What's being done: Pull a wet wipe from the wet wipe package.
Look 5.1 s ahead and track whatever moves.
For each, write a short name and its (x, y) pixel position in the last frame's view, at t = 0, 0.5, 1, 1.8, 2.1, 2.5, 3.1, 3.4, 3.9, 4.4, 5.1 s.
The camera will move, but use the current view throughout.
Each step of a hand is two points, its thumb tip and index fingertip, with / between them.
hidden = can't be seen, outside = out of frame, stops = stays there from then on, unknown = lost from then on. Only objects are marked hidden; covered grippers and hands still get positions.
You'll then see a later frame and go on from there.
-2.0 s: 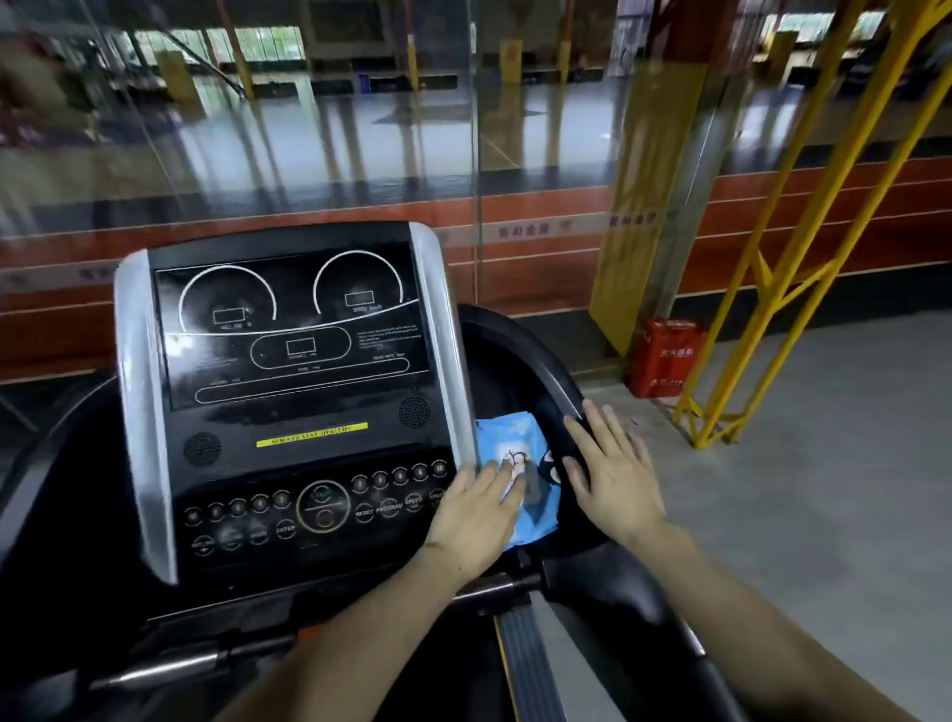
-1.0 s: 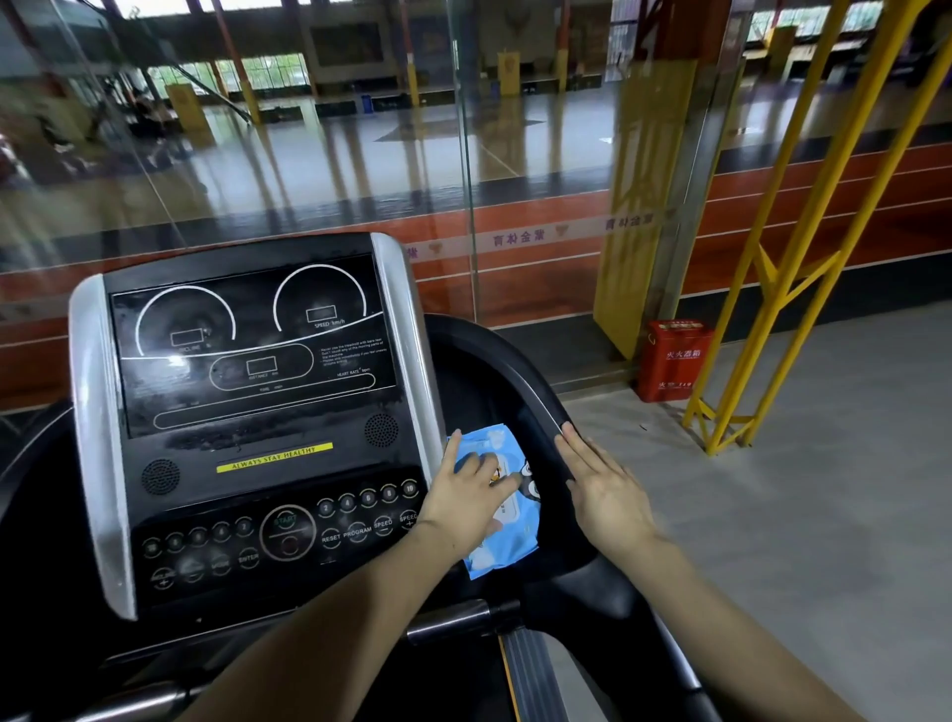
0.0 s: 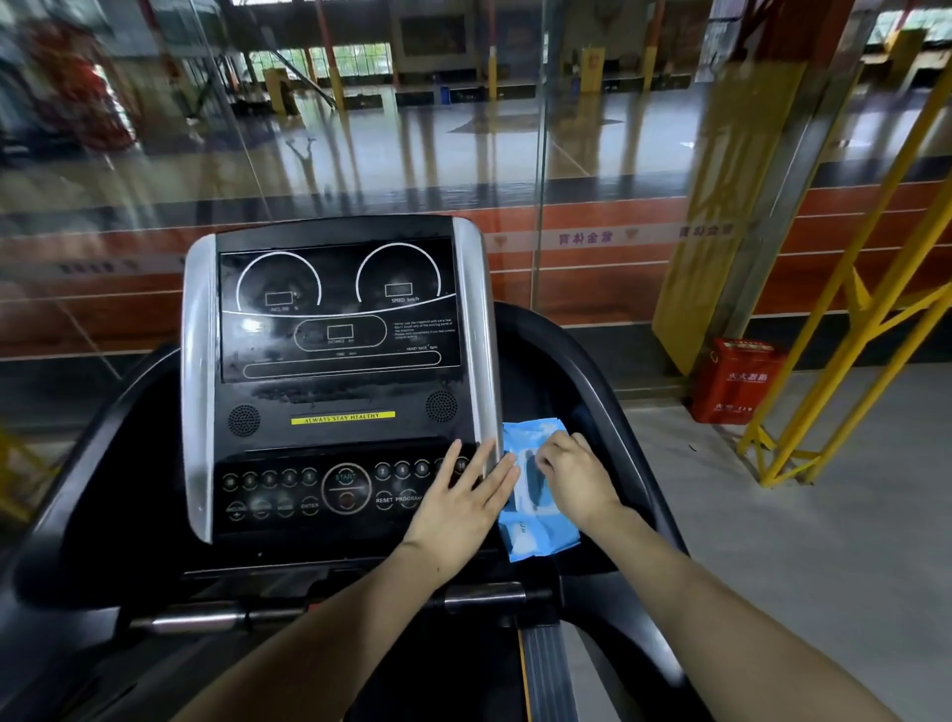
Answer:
right hand: (548, 459)/(546, 472) (552, 501)/(552, 501) (559, 477)/(553, 487) (551, 471)/(552, 471) (556, 476)/(550, 484) (554, 479)/(545, 464) (550, 487)/(555, 489) (544, 484)/(546, 484) (553, 462)/(556, 470) (566, 440)/(564, 450) (537, 510)/(553, 480)

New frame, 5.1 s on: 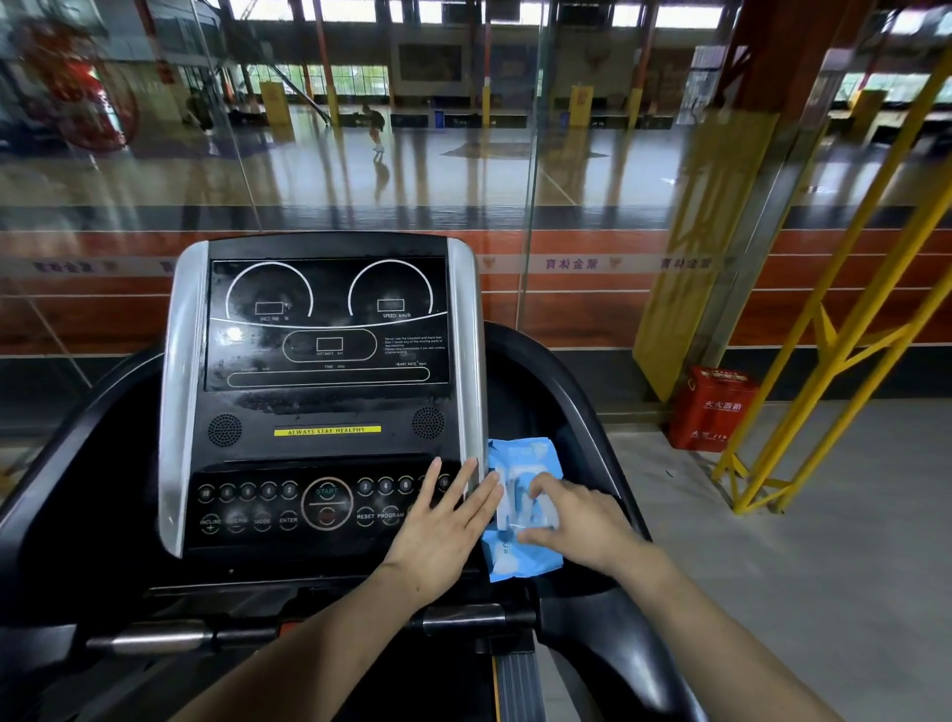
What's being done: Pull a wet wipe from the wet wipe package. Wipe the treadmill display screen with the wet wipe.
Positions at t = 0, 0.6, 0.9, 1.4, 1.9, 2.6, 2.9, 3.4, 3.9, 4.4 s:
blue wet wipe package: (522, 508) (521, 508) (523, 508) (532, 508) (530, 509) (522, 483) stops
white wet wipe: hidden hidden hidden (579, 482) (581, 482) (460, 419) (422, 425) (379, 420) (304, 347) (235, 298)
left hand: (458, 528)/(494, 474) (462, 527)/(495, 474) (469, 529)/(500, 474) (500, 533)/(527, 484) (506, 530)/(523, 494) (436, 422)/(437, 406) (384, 379)/(396, 383) (348, 388)/(350, 401) (267, 364)/(302, 329) (169, 340)/(192, 310)
right hand: (520, 531)/(537, 500) (525, 503)/(535, 499) (529, 480)/(543, 461) (558, 458)/(579, 444) (594, 467)/(592, 449) (465, 384)/(475, 374) (449, 397)/(444, 372) (398, 389)/(413, 393) (295, 347)/(292, 329) (241, 293)/(226, 283)

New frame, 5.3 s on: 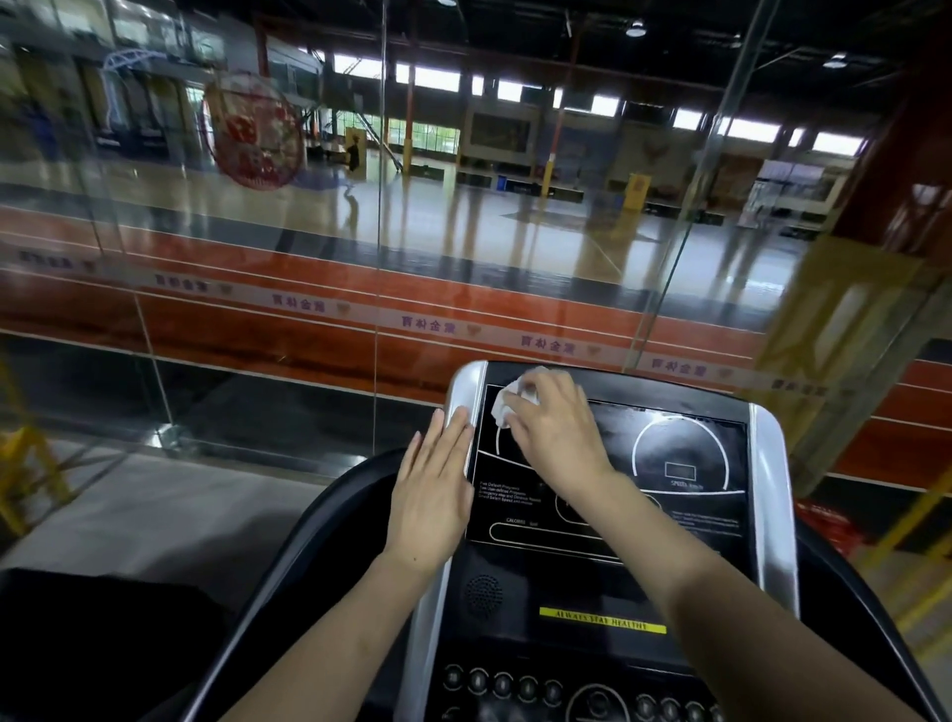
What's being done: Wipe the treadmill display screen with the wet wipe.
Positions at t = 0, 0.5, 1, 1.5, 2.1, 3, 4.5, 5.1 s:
white wet wipe: (512, 402) (504, 418) (491, 449) (487, 447) (506, 401) (540, 418) (585, 459) (616, 413)
left hand: (455, 479)/(464, 423) (456, 478)/(463, 422) (454, 480)/(463, 423) (455, 481)/(465, 426) (459, 481)/(467, 429) (484, 476)/(475, 429) (531, 424)/(538, 376) (563, 427)/(578, 384)
right hand: (516, 419)/(513, 403) (527, 430)/(511, 412) (502, 465)/(488, 454) (498, 462)/(487, 450) (529, 417)/(509, 407) (564, 438)/(546, 426) (607, 472)/(588, 461) (638, 425)/(621, 416)

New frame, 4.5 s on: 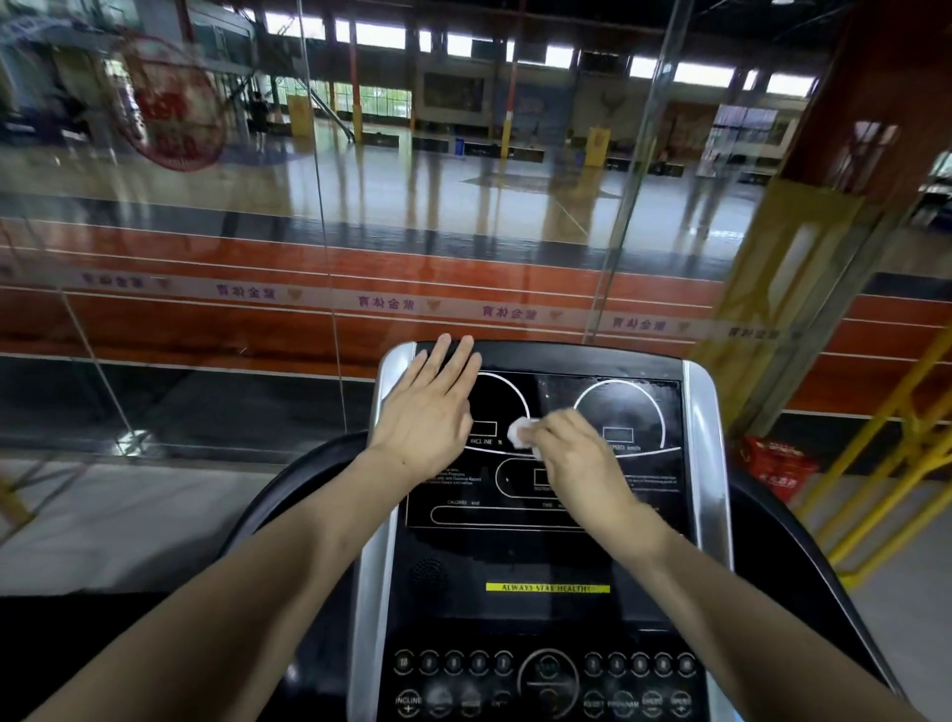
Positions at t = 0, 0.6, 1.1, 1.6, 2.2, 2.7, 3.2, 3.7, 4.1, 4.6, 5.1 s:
white wet wipe: (522, 433) (551, 384) (567, 399) (584, 431) (610, 447) (631, 434) (648, 417) (657, 417) (644, 392) (664, 398) (634, 396)
left hand: (462, 404)/(470, 353) (493, 404)/(510, 357) (511, 398)/(514, 358) (536, 402)/(538, 364) (560, 400)/(559, 363) (583, 398)/(584, 362) (583, 398)/(583, 364) (578, 400)/(580, 364) (558, 400)/(565, 358) (534, 405)/(543, 357) (526, 402)/(532, 359)
right hand: (545, 443)/(524, 435) (573, 394)/(556, 385) (589, 410)/(571, 401) (607, 444)/(585, 432) (637, 463)/(611, 447) (652, 454)/(632, 438) (672, 445)/(649, 423) (683, 454)/(659, 425) (659, 415)/(645, 404) (680, 422)/(671, 416) (646, 411)/(630, 403)

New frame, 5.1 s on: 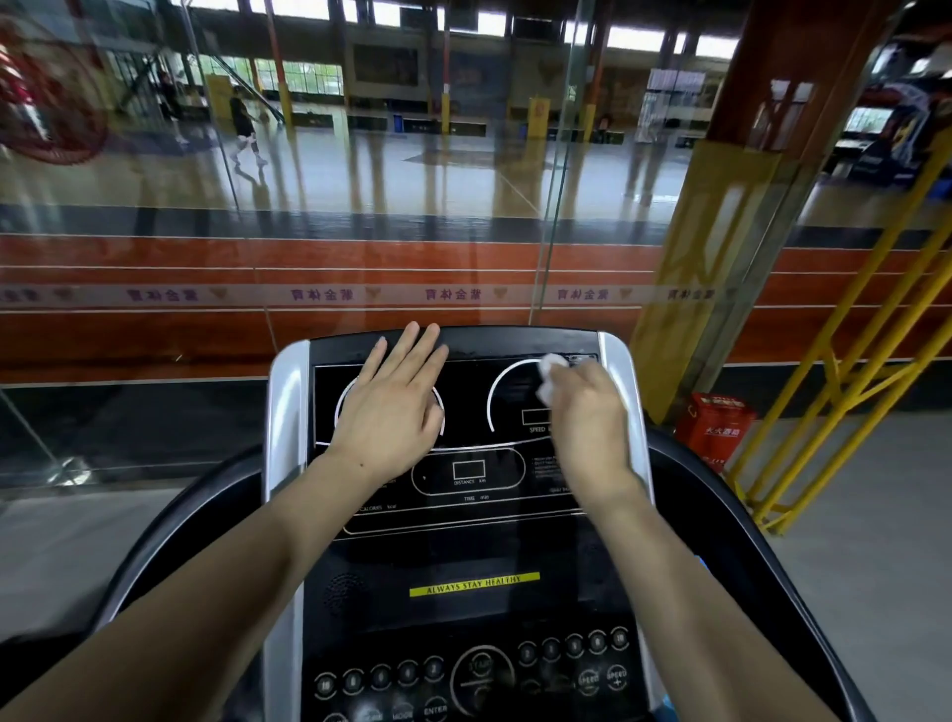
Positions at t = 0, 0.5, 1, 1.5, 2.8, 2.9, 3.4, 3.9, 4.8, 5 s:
white wet wipe: (550, 375) (521, 372) (478, 376) (348, 384) (417, 390) (466, 384) (466, 383) (584, 405) (547, 406) (521, 424)
left hand: (431, 394)/(440, 347) (393, 412)/(397, 357) (393, 412)/(396, 358) (296, 439)/(299, 377) (325, 431)/(327, 374) (357, 426)/(360, 367) (410, 406)/(410, 353) (460, 404)/(463, 349) (460, 417)/(459, 359) (454, 423)/(456, 368)
right hand: (562, 390)/(547, 382) (515, 389)/(516, 403) (477, 399)/(482, 399) (369, 398)/(356, 391) (430, 420)/(413, 397) (479, 399)/(455, 392) (474, 410)/(463, 391) (604, 429)/(589, 415) (562, 422)/(548, 413) (541, 445)/(526, 427)

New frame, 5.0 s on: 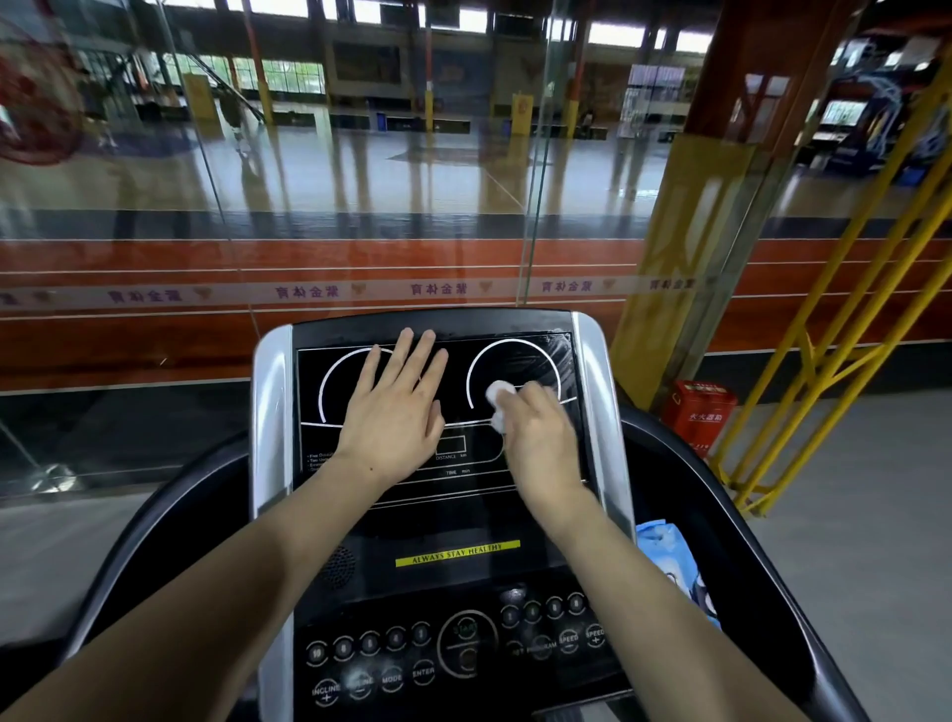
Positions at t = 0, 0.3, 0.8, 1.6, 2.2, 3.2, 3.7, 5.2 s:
white wet wipe: (500, 400) (509, 391) (481, 386) (454, 389) (336, 406) (346, 428) (386, 410) (467, 389)
left hand: (435, 401)/(436, 348) (423, 408)/(424, 353) (399, 409)/(399, 353) (300, 436)/(289, 382) (266, 476)/(266, 415) (274, 479)/(279, 420) (308, 470)/(307, 412) (399, 455)/(405, 399)
right hand: (520, 420)/(505, 403) (518, 408)/(510, 399) (492, 421)/(483, 395) (450, 398)/(440, 410) (369, 422)/(339, 408) (370, 438)/(338, 429) (409, 425)/(382, 414) (478, 398)/(465, 384)

